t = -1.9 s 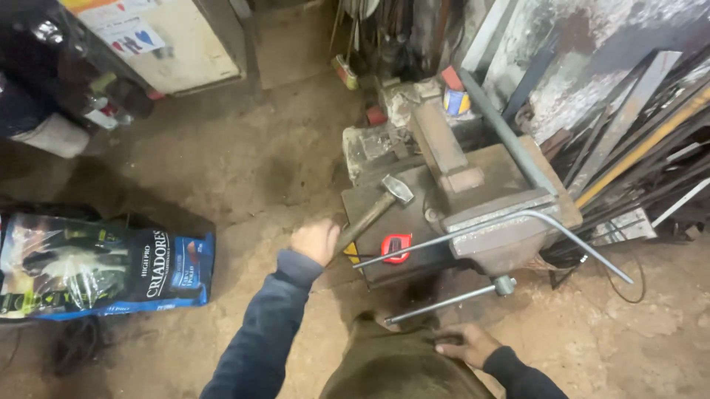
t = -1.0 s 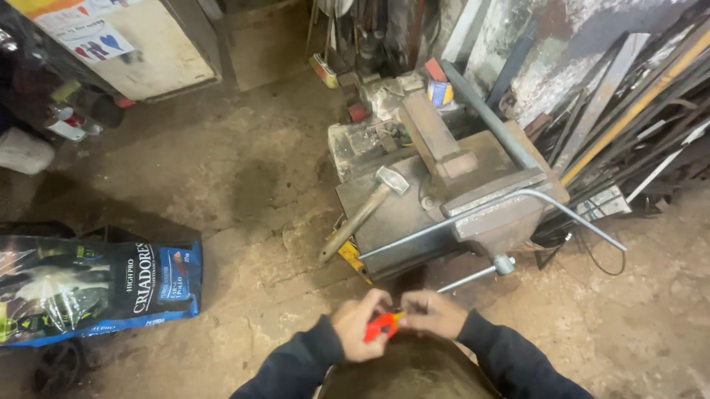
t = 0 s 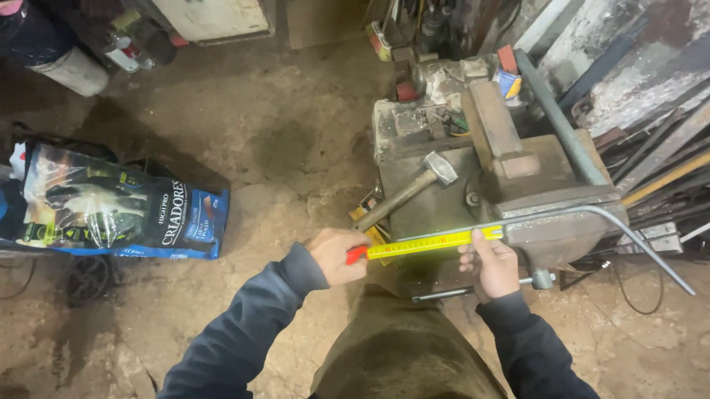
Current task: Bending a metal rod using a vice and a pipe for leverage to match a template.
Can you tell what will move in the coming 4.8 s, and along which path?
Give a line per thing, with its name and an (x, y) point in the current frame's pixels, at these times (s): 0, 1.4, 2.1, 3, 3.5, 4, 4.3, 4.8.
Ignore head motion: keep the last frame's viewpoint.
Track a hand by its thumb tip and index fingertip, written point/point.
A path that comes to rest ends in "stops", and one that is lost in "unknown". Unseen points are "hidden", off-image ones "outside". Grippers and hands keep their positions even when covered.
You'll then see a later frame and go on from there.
red tape measure: (356, 255) (441, 215) stops
grey steel pipe: (559, 120) (559, 120) (572, 121) outside (413, 333) (297, 278) (332, 260) (356, 255)
steel vice handle: (472, 290) (472, 290) (472, 290) (522, 287) (546, 275) stops
left hand: (362, 263)/(367, 246) (381, 223)/(385, 230) (395, 289)/(388, 290) (480, 292)/(476, 305) (325, 330)/(326, 311) (214, 301)/(208, 291) (250, 297)/(247, 278) (261, 297)/(250, 293)
right hand: (479, 233)/(469, 241) (516, 294)/(523, 291) (590, 188)/(608, 193) outside (424, 349)/(423, 335) (338, 266)/(334, 263) (340, 281)/(351, 281) (325, 267)/(329, 270)

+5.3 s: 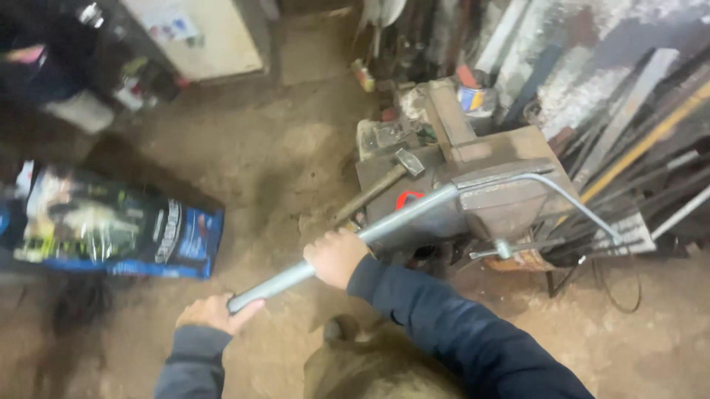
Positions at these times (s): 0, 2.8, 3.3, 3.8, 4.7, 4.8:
grey steel pipe: (344, 248) (405, 363) (394, 356) (500, 336) (535, 185) (530, 172)
right hand: (318, 267)/(322, 263) outside outside (515, 347)/(506, 339) (586, 255)/(588, 239) (580, 232)/(583, 217)

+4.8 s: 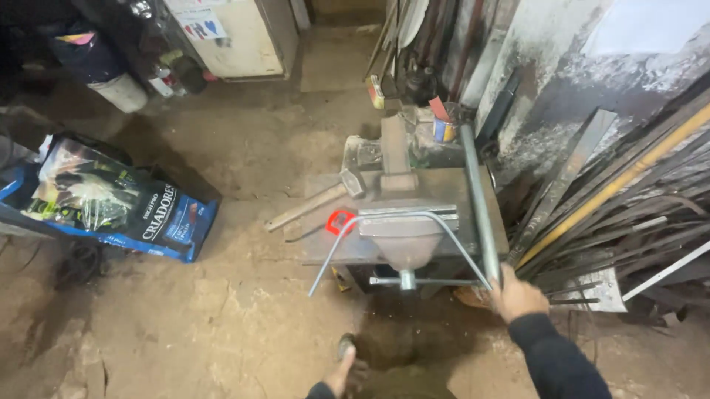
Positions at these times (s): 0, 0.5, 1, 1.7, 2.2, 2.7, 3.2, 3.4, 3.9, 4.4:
grey steel pipe: (480, 213) (467, 166) (467, 166) (467, 166) (467, 166) (467, 166) hidden hidden hidden hidden
bent metal rod: (395, 214) (395, 214) (393, 214) (399, 217) (416, 239) outside outside outside outside outside
steel vice handle: (424, 282) (424, 282) (419, 283) (382, 285) (380, 290) (380, 290) hidden hidden hidden hidden
left hand: (350, 347)/(368, 368) (281, 320)/(302, 336) (338, 224)/(341, 234) (357, 217)/(348, 236) (384, 238)/(368, 256) outside outside outside outside outside
right hand: (491, 280)/(502, 267) (479, 230)/(495, 235) (442, 285)/(469, 281) (428, 285)/(449, 274) (367, 398)/outside outside outside outside outside outside

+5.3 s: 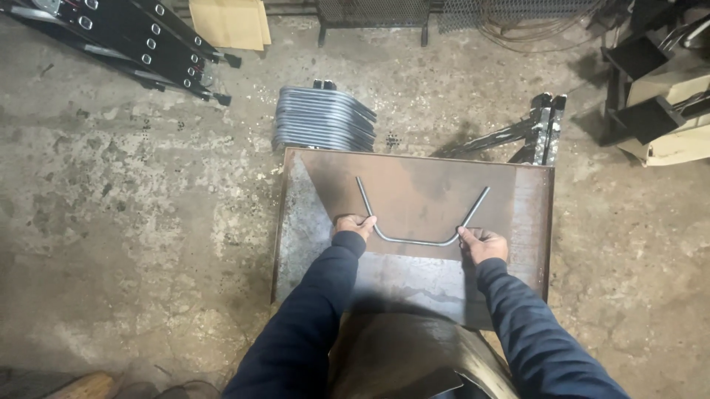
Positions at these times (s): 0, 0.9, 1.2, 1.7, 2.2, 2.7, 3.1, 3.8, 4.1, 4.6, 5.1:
bent metal rod: (417, 242) (416, 242) (415, 243) (413, 244) (412, 249) (408, 321) outside outside outside outside outside
left hand: (375, 218)/(371, 228) (374, 219)/(369, 228) (375, 219)/(370, 227) (376, 218)/(364, 225) (380, 231)/(376, 237) (379, 359)/(384, 359) outside outside outside outside outside
right hand: (461, 229)/(462, 236) (460, 229)/(461, 237) (461, 229)/(462, 237) (462, 235)/(464, 246) (449, 248)/(446, 255) (423, 290)/(417, 286) outside outside outside outside outside

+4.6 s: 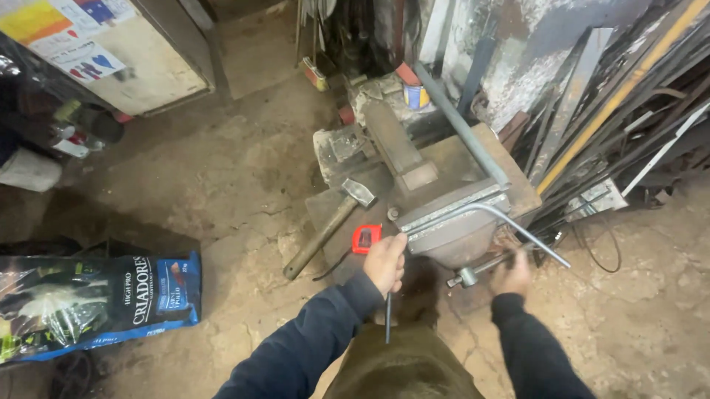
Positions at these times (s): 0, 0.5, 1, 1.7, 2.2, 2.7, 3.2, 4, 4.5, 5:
steel vice handle: (490, 265) (521, 250) (509, 259) (470, 279) (477, 271) (461, 276) (452, 280) (472, 267) (476, 269) (503, 267)
left hand: (403, 235)/(402, 249) (405, 232)/(405, 250) (404, 234)/(403, 248) (404, 233)/(403, 247) (403, 233)/(402, 248) (387, 227)/(399, 250) (384, 267)/(395, 285) stops
right hand: (498, 261)/(502, 249) (559, 241)/(567, 232) (547, 245)/(546, 234) (464, 280)/(466, 269) (447, 296)/(445, 282) (417, 303)/(419, 293) (478, 274)/(484, 258) (510, 233)/(522, 236) (503, 235)/(518, 241) (531, 240)/(536, 235)

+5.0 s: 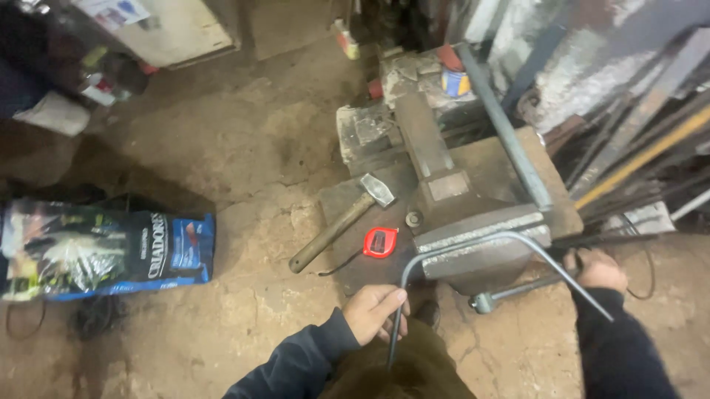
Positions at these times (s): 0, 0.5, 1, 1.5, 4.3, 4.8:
grey steel pipe: (504, 127) (504, 127) (547, 167) (597, 329) outside outside
left hand: (399, 289)/(405, 310) (405, 285)/(410, 305) (373, 310)/(384, 323) (348, 368)/(355, 379) unknown
right hand: (560, 260)/(567, 255) (570, 205)/(593, 198) (583, 253)/(592, 249) outside outside outside

